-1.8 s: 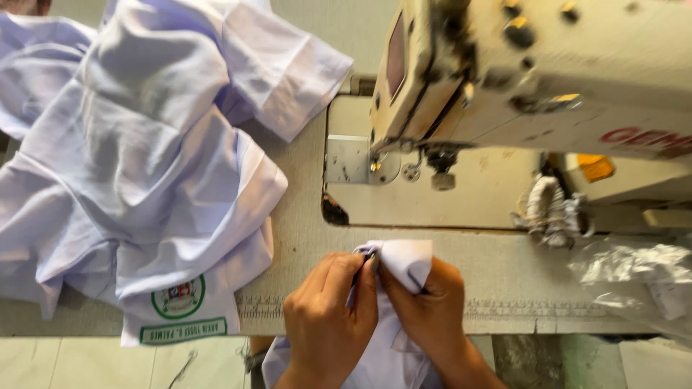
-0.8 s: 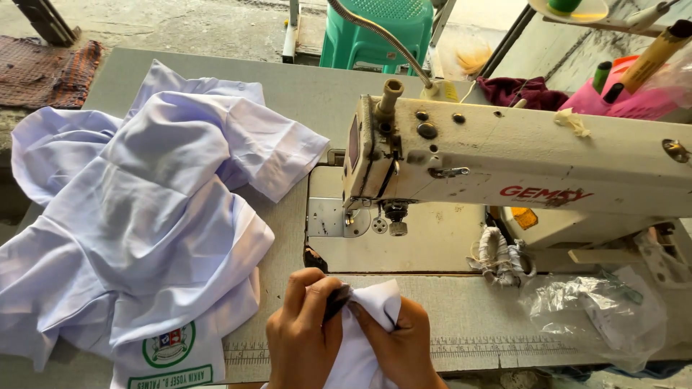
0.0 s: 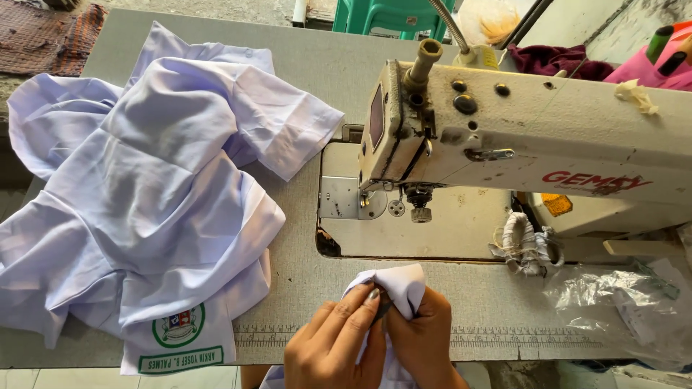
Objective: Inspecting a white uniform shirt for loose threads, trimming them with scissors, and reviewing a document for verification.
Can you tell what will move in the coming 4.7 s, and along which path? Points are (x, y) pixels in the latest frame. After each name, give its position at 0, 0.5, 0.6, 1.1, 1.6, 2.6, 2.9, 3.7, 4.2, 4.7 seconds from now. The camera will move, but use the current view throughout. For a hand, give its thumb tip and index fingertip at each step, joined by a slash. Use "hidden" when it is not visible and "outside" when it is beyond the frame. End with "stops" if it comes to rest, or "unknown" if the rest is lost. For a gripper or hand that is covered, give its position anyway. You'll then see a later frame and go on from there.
white uniform shirt with round crest: (394, 330) (388, 324) (390, 312) (382, 313) (375, 332) (378, 352) (378, 352) (369, 349) (377, 337) (371, 345)
black thread snips: (379, 306) (372, 305) (372, 297) (359, 303) (357, 296) (360, 293) (363, 282) (335, 283) (361, 301) (346, 298)
left hand: (379, 308)/(377, 296) (374, 298)/(372, 288) (373, 294)/(370, 287) (368, 299)/(363, 284) (369, 290)/(357, 281) (365, 291)/(356, 285) (365, 285)/(360, 284) (358, 284)/(343, 263) (368, 301)/(360, 287) (356, 300)/(352, 280)
right hand: (385, 301)/(397, 321) (382, 298)/(386, 310) (379, 293)/(381, 304) (374, 288)/(383, 306) (375, 293)/(383, 309) (376, 297)/(382, 310) (375, 300)/(382, 313) (373, 292)/(393, 321) (372, 294)/(379, 309) (369, 297)/(381, 309)

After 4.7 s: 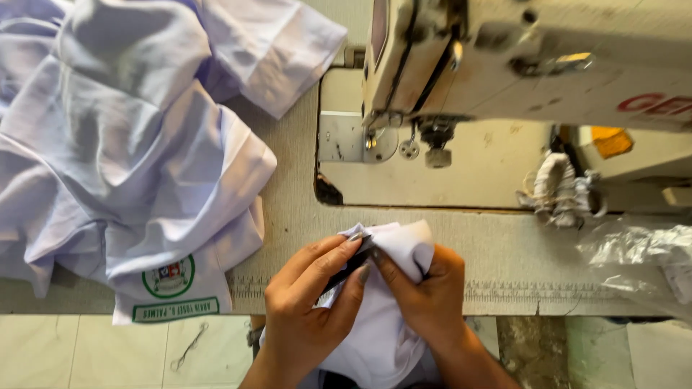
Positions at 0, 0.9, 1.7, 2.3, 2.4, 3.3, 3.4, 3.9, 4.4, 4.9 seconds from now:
black thread snips: (348, 266) (359, 252) (354, 242) (356, 249) (354, 248) (358, 249) (358, 249) (355, 242) (314, 257) (330, 247)
left hand: (360, 267)/(356, 245) (359, 260)/(355, 253) (362, 244)/(354, 240) (363, 250)/(350, 244) (362, 250)/(351, 243) (362, 255)/(350, 248) (363, 255)/(350, 248) (358, 250)/(347, 245) (342, 251)/(327, 233) (345, 246)/(344, 239)
right hand: (378, 257)/(390, 271) (382, 252)/(399, 276) (388, 251)/(402, 266) (387, 249)/(417, 284) (387, 252)/(409, 281) (392, 247)/(411, 275) (391, 247)/(411, 276) (386, 248)/(399, 256) (384, 249)/(394, 252) (404, 292)/(431, 303)

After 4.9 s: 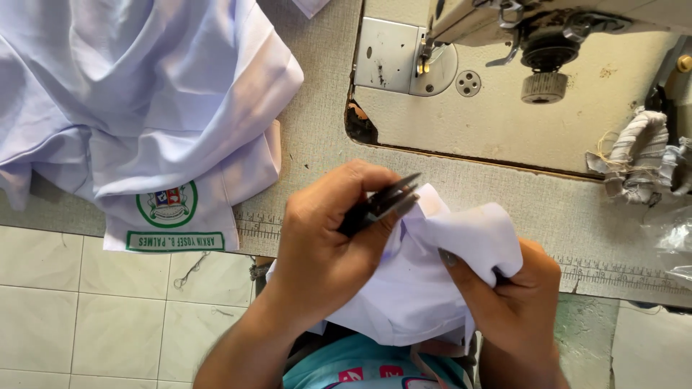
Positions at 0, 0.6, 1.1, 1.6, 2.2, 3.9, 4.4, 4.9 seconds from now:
white uniform shirt with round crest: (413, 272) (442, 284) (444, 291) (441, 291) (426, 285) (396, 276) (391, 280) (398, 285)
black thread snips: (381, 203) (405, 223) (436, 259) (435, 258) (385, 238) hidden hidden hidden
left hand: (399, 204)/(400, 195) (446, 262)/(410, 201) (438, 267)/(429, 242) (441, 268)/(427, 246) (433, 258)/(413, 210) unknown
right hand: (446, 261)/(478, 277) (445, 253)/(451, 258) (445, 253)/(450, 246) (445, 253)/(452, 252) (443, 253)/(450, 251) (425, 241)/(435, 265) (426, 246)/(432, 264) (426, 251)/(425, 257)

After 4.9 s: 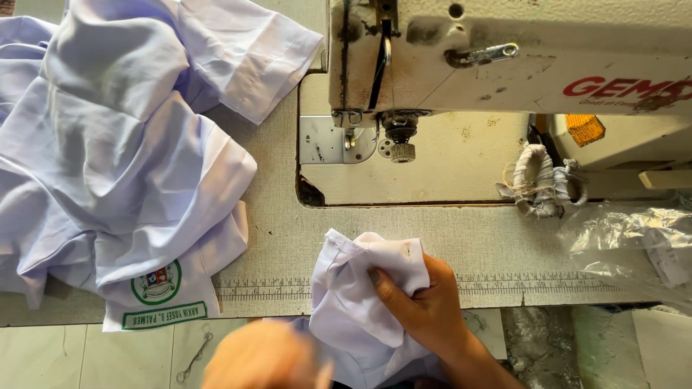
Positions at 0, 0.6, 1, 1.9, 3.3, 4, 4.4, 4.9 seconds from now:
white uniform shirt with round crest: (359, 311) (378, 314) (377, 312) (362, 313) (413, 350) (383, 321) (367, 287) (368, 268)
black thread snips: hidden (352, 277) (352, 272) (307, 260) (335, 282) (376, 252) (330, 197) (358, 283)
left hand: (330, 325)/(331, 329) (362, 285)/(344, 271) (357, 278)/(344, 273) (348, 262)/(332, 220) (392, 308)/(380, 261) (351, 240)/(370, 225) (315, 199)/(328, 180) (355, 288)/(348, 266)
right hand: (377, 277)/(379, 283) (380, 276)/(377, 269) (380, 278)/(378, 273) (390, 288)/(394, 292) (492, 337)/(449, 284) (426, 315)/(428, 259) (395, 279)/(405, 227) (394, 281)/(395, 244)

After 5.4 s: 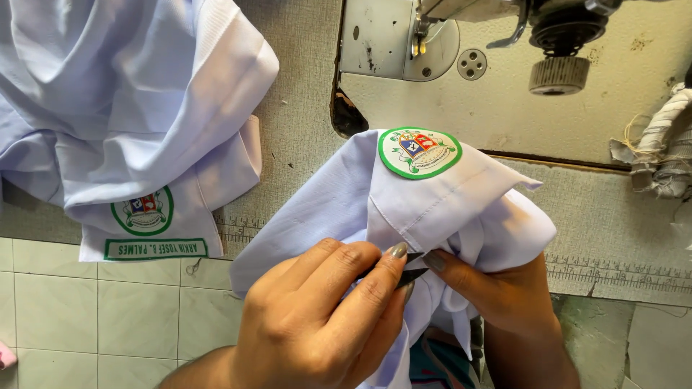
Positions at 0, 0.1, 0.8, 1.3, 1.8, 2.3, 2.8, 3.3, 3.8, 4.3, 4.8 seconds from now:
white uniform shirt with round crest: (409, 236) (409, 236) (414, 233) (411, 235) (412, 236) (411, 238) (411, 236) (407, 229) (417, 233) (424, 238) (413, 238)
black thread snips: (404, 272) (405, 271) (413, 265) (414, 259) (399, 270) (400, 269) (409, 260) (415, 283) (424, 313) (400, 275) (401, 269)
left hand: (398, 279)/(395, 257) (399, 278)/(394, 257) (415, 264)/(411, 252) (413, 257)/(397, 264) (408, 273)/(398, 254) (408, 276)/(394, 254) (409, 265)/(397, 255) (441, 292)/(419, 242) (418, 258)/(402, 262) (405, 249)/(414, 232) (400, 279)/(395, 250)
right hand: (430, 255)/(445, 202) (429, 256)/(444, 201) (431, 258)/(441, 208) (425, 264)/(432, 209) (432, 259)/(442, 206) (429, 257)/(441, 195) (430, 255)/(440, 206) (433, 256)/(441, 210) (428, 251)/(438, 206) (430, 246)/(435, 200) (431, 248)/(441, 205)

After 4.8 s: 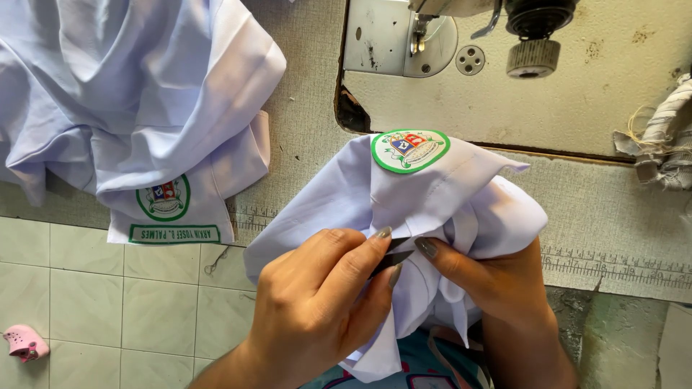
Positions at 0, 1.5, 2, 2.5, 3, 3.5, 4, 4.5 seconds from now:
black thread snips: (389, 257) (364, 240) (376, 224) (382, 254) (385, 244) (387, 240) (374, 241) (378, 225)
left hand: (388, 266)/(384, 239) (408, 255)/(385, 212) (369, 224)/(389, 213) (395, 260)/(381, 236) (395, 250)/(385, 231) (399, 243)/(388, 227) (409, 244)/(386, 229) (377, 217)/(392, 210)

